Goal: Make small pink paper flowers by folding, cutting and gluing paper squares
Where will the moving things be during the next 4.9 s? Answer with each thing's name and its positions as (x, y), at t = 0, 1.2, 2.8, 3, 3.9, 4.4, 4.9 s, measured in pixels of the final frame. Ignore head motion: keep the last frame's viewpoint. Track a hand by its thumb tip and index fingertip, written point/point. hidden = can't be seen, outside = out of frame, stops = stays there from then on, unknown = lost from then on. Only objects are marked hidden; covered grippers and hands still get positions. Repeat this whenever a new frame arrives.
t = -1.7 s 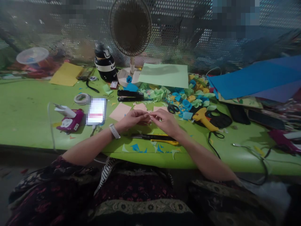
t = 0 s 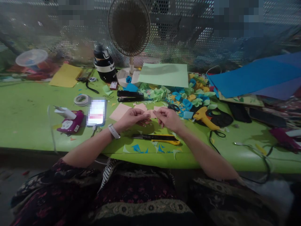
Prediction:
folded pink paper piece: (151, 114) (151, 113) (110, 85) (107, 80) (149, 120) (149, 121) hidden
black stapler: (130, 96) (130, 96) hidden (143, 96) (164, 121) (163, 121) (161, 124)
left hand: (150, 116)/(149, 119) (149, 114)/(148, 115) (122, 84)/(119, 86) (117, 80)/(115, 81) (150, 121)/(147, 122) (153, 123)/(149, 123) (152, 122)/(147, 120)

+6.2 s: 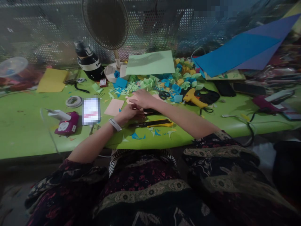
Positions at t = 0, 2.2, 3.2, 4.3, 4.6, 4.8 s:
black stapler: (153, 112) hidden (155, 109) (162, 92) (162, 83) (159, 85)
left hand: (145, 112)/(142, 111) (163, 102)/(154, 108) (146, 98)/(147, 87) (140, 104)/(139, 102) (139, 103)/(138, 99) (138, 104)/(137, 98)

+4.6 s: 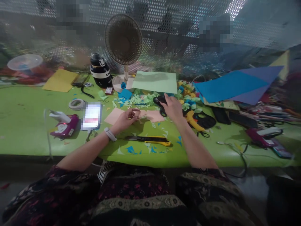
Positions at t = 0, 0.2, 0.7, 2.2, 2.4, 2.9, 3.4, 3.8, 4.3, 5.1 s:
black stapler: (164, 101) (161, 102) (163, 104) (164, 109) stops
left hand: (140, 116)/(139, 112) (139, 117)/(139, 111) (139, 116)/(140, 108) (139, 115)/(136, 116) stops
right hand: (162, 103)/(164, 94) (159, 103)/(159, 95) (155, 105)/(155, 99) (140, 115)/(139, 118) stops

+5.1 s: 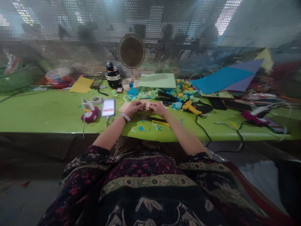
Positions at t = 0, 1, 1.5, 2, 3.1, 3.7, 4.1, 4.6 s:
left hand: (147, 104)/(143, 107) (147, 104)/(146, 108) (148, 105)/(145, 109) (148, 106)/(146, 102) stops
right hand: (148, 106)/(146, 109) (146, 107)/(145, 108) (147, 104)/(148, 106) (149, 102)/(150, 103) (147, 105)/(148, 106) stops

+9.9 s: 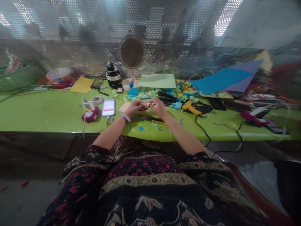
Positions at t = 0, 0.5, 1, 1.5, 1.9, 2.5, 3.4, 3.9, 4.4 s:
left hand: (147, 105)/(147, 105) (146, 103)/(147, 103) (145, 102)/(145, 102) (145, 105)/(147, 103) (145, 102)/(145, 101) (145, 102)/(144, 102) (145, 104)/(145, 103) (144, 100)/(145, 98) (143, 100)/(145, 98)

